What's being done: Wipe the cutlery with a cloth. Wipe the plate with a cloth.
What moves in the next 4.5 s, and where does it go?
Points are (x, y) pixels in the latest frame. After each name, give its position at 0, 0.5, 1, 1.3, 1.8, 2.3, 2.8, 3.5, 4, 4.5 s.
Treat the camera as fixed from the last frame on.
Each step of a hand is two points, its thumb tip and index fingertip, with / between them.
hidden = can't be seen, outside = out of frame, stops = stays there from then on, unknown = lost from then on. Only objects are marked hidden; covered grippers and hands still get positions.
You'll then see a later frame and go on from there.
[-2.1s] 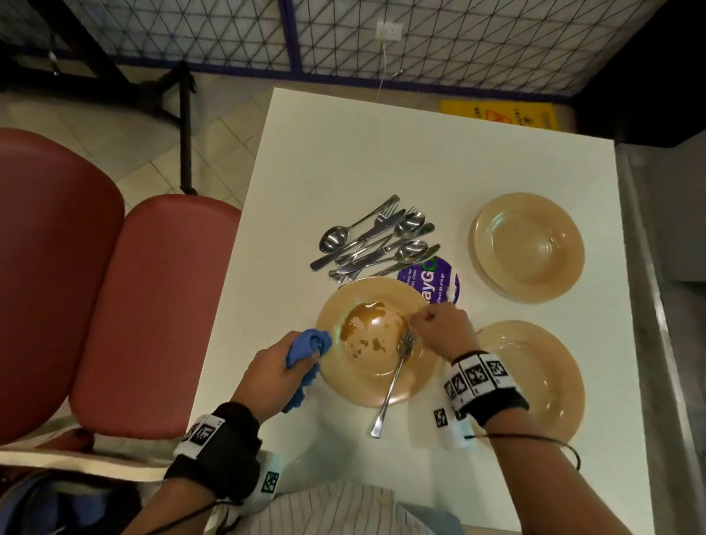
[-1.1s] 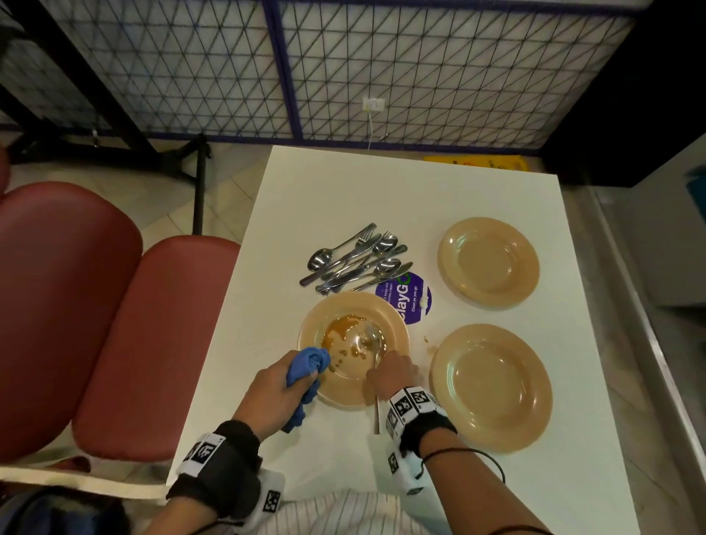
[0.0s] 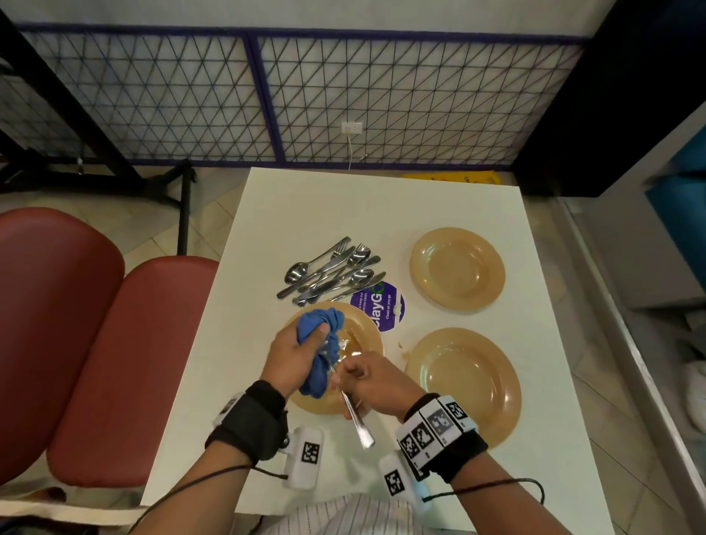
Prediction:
blue cloth: (320, 344) (332, 356) (346, 354) (329, 363) (317, 347) (256, 337) (255, 344) (293, 345) (354, 361) (304, 353)
metal fork: (346, 395) (338, 367) (343, 358) (353, 337) (338, 327) (327, 289) (327, 280) hidden hidden hidden
left hand: (323, 325)/(325, 321) (335, 341)/(345, 338) (365, 332)/(363, 358) (338, 355)/(342, 356) (326, 341)/(328, 344) (267, 327)/(270, 335) (264, 337)/(262, 344) (300, 348)/(300, 345) (351, 381)/(355, 354) (292, 379)/(300, 359)
right hand: (332, 375)/(338, 391) (335, 364)/(341, 381) (359, 324)/(355, 314) (388, 297)/(387, 298) (366, 297)/(365, 299) (362, 264)/(363, 268) (358, 263)/(364, 256) (365, 372)/(384, 349) (356, 399)/(353, 370) (372, 387)/(371, 345)

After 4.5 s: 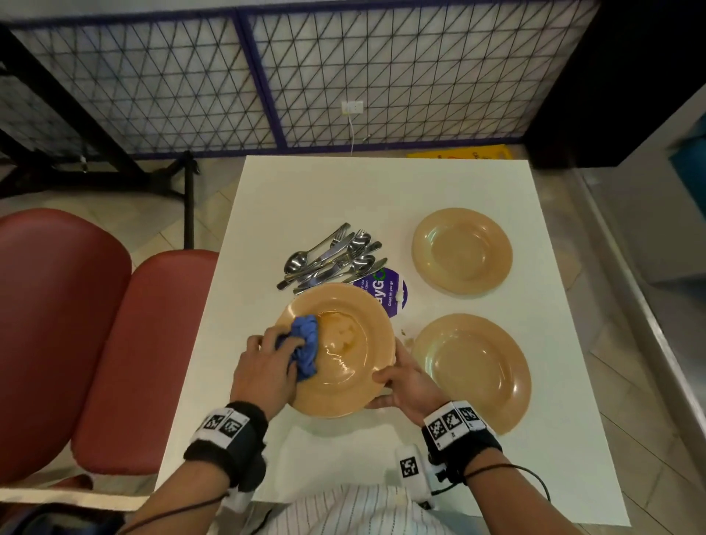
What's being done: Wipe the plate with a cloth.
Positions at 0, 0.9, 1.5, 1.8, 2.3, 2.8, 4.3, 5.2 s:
blue cloth: (303, 344) (332, 296) (330, 303) (364, 349) (379, 317) (362, 290) (337, 322) (373, 320)
tan plate: (334, 350) (330, 336) (336, 333) (360, 319) (347, 309) (340, 317) (364, 324) (369, 295)
left hand: (292, 371)/(299, 351) (324, 311)/(328, 287) (325, 331)/(328, 286) (352, 385)/(381, 341) (376, 348)/(388, 301) (362, 315)/(364, 266) (324, 358)/(352, 314) (374, 353)/(386, 310)
right hand: (372, 377)/(370, 335) (376, 365)/(362, 327) (382, 364)/(371, 322) (407, 350)/(395, 311) (394, 342)/(380, 305) (391, 342)/(376, 304) (414, 354)/(399, 315) (420, 323)/(406, 286)

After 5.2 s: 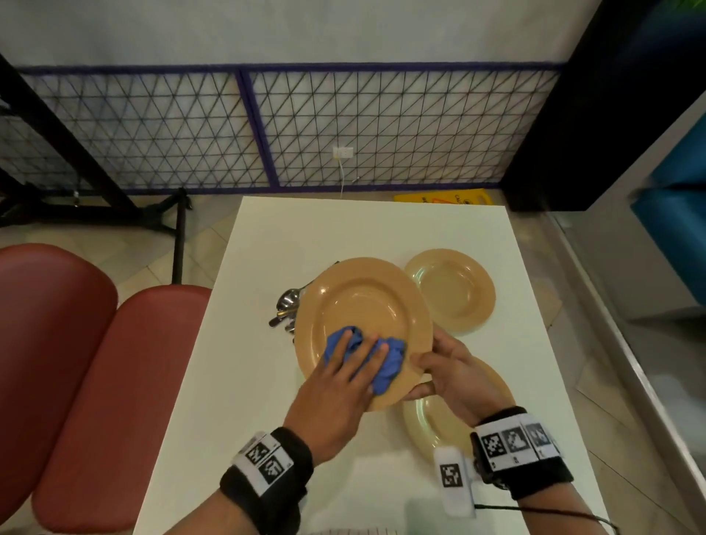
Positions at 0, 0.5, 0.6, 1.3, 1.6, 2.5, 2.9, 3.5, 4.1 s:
blue cloth: (366, 357) (368, 362) (340, 363) (370, 352) (357, 299) (371, 349) (394, 340) (387, 344) (371, 334)
tan plate: (363, 333) (361, 333) (367, 337) (380, 325) hidden hidden hidden hidden (388, 352)
left hand: (368, 391)/(379, 348) (374, 400)/(392, 355) (345, 395)/(365, 360) (361, 373)/(374, 334) (347, 305)/(364, 272) (355, 360)/(372, 319) (408, 375)/(445, 340) (405, 383)/(445, 348) (385, 358)/(417, 323)
right hand: (412, 361)/(398, 324) (409, 357)/(395, 325) (419, 360)/(405, 322) (356, 369)/(353, 375) unknown

